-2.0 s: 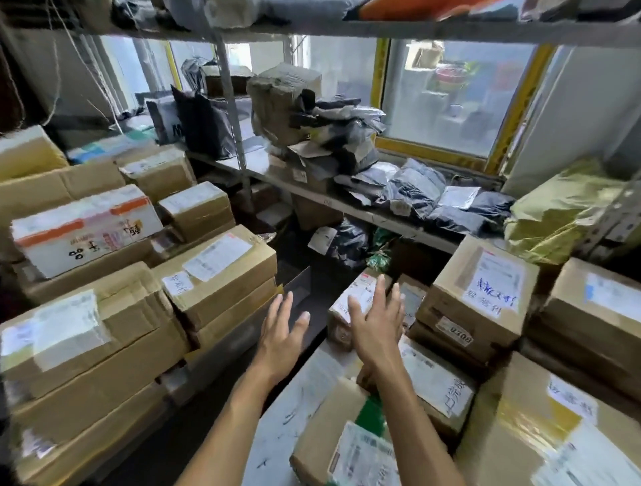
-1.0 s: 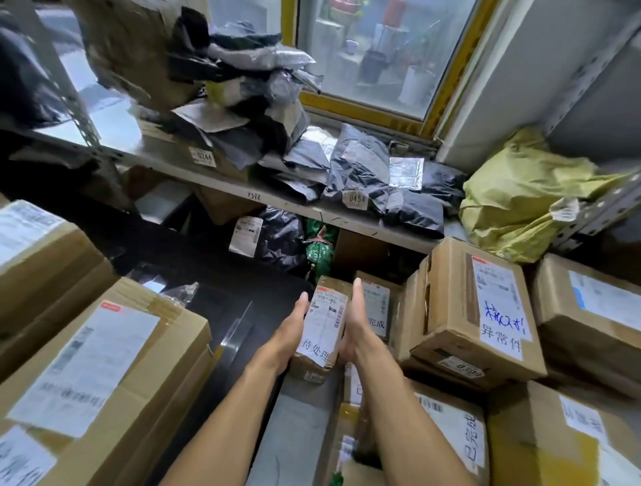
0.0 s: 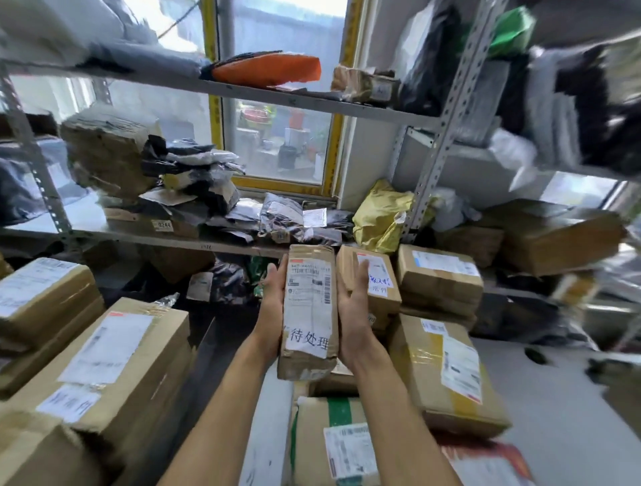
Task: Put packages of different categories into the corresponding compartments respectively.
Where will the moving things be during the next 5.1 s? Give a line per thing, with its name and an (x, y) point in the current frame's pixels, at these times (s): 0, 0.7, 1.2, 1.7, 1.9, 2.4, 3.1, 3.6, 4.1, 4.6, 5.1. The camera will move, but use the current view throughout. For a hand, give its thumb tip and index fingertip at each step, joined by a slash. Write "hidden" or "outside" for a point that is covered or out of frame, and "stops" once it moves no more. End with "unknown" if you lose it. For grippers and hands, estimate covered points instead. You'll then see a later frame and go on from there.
narrow cardboard box labeled 待处理: (309, 311) outside outside outside outside outside outside stops
left hand: (279, 263)/(308, 255) outside outside outside outside outside outside outside outside (404, 382)/(370, 353) (367, 269)/(342, 261)
right hand: (357, 255)/(326, 261) outside unknown

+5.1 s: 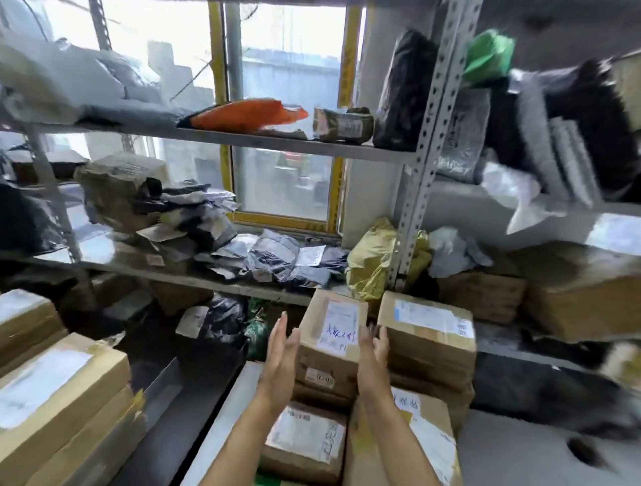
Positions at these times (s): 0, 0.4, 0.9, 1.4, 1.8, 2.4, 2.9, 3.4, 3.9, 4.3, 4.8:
cardboard box labeled 异常件 with blue handwriting: (333, 336) (328, 331) (364, 328) outside hidden hidden hidden hidden outside outside outside
left hand: (301, 324)/(289, 311) (294, 305)/(310, 315) (309, 320)/(330, 317) outside unknown
right hand: (356, 319)/(378, 321) (361, 302)/(335, 310) (427, 341)/(388, 322) outside unknown

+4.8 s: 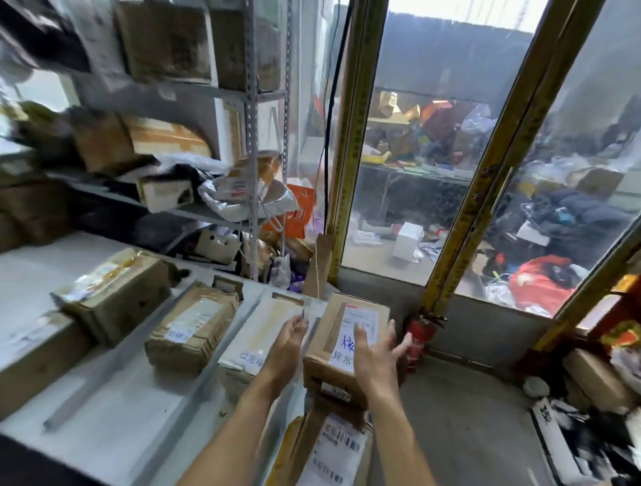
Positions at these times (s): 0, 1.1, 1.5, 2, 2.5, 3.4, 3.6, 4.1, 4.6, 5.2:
left hand: (307, 314)/(308, 313) outside outside outside outside outside outside outside outside outside
right hand: (358, 322)/(390, 317) outside outside outside outside outside outside outside outside outside

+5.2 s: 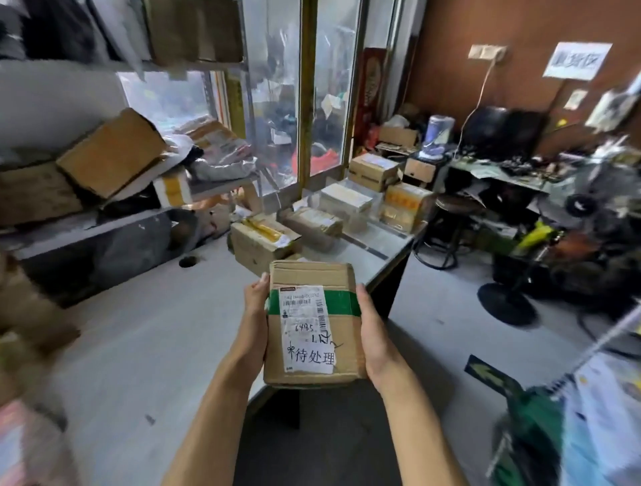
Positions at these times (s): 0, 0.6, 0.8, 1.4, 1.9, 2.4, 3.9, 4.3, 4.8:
cardboard box with green tape: (314, 323) (384, 254) (394, 255) (380, 220) (287, 208) (266, 217) hidden hidden hidden
left hand: (269, 273)/(284, 284) (364, 207)/(368, 222) (377, 207)/(381, 222) (368, 186)/(356, 196) (270, 178)/(264, 192) (252, 196)/(251, 202) outside outside outside
right hand: (353, 282)/(330, 290) (419, 228)/(397, 235) (430, 230)/(407, 236) (402, 192)/(384, 200) (298, 172)/(285, 190) (277, 188)/(269, 201) outside outside outside

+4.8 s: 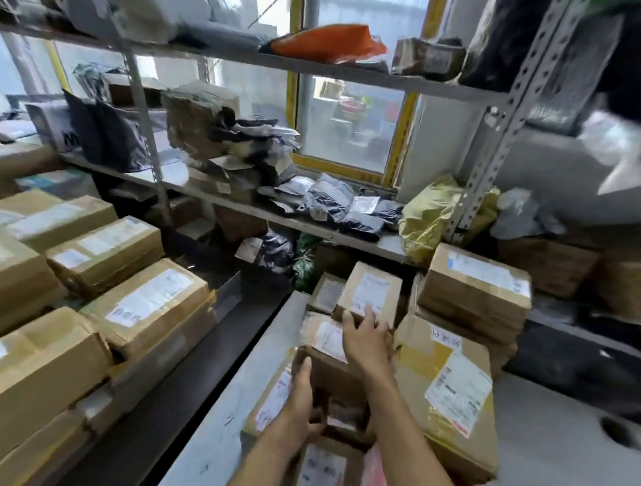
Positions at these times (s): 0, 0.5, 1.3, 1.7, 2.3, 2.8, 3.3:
worn cardboard box labeled 已完成: (333, 353) (323, 350) (318, 356) (400, 429) hidden hidden hidden
left hand: (308, 355)/(327, 376) (290, 328)/(314, 336) (298, 303)/(332, 325) (366, 322)/(425, 358) unknown
right hand: (349, 311)/(367, 306) (344, 311)/(362, 323) (373, 332)/(342, 326) (553, 454)/(468, 374) unknown

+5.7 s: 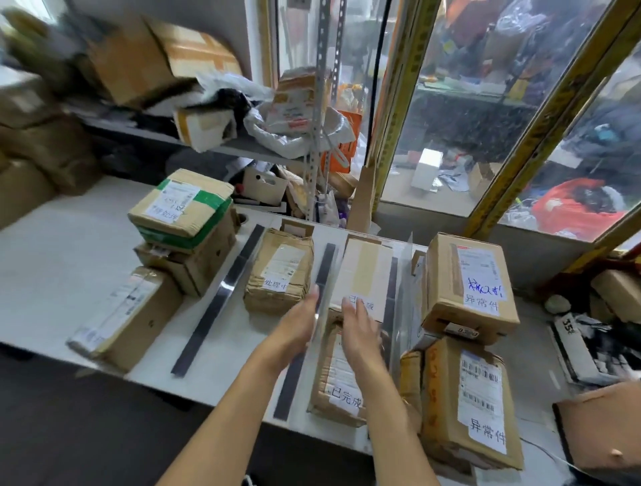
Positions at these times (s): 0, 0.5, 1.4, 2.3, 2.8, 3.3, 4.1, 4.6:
left hand: (319, 280)/(328, 295) outside outside outside outside outside outside outside
right hand: (338, 293)/(352, 293) outside outside outside outside outside outside outside

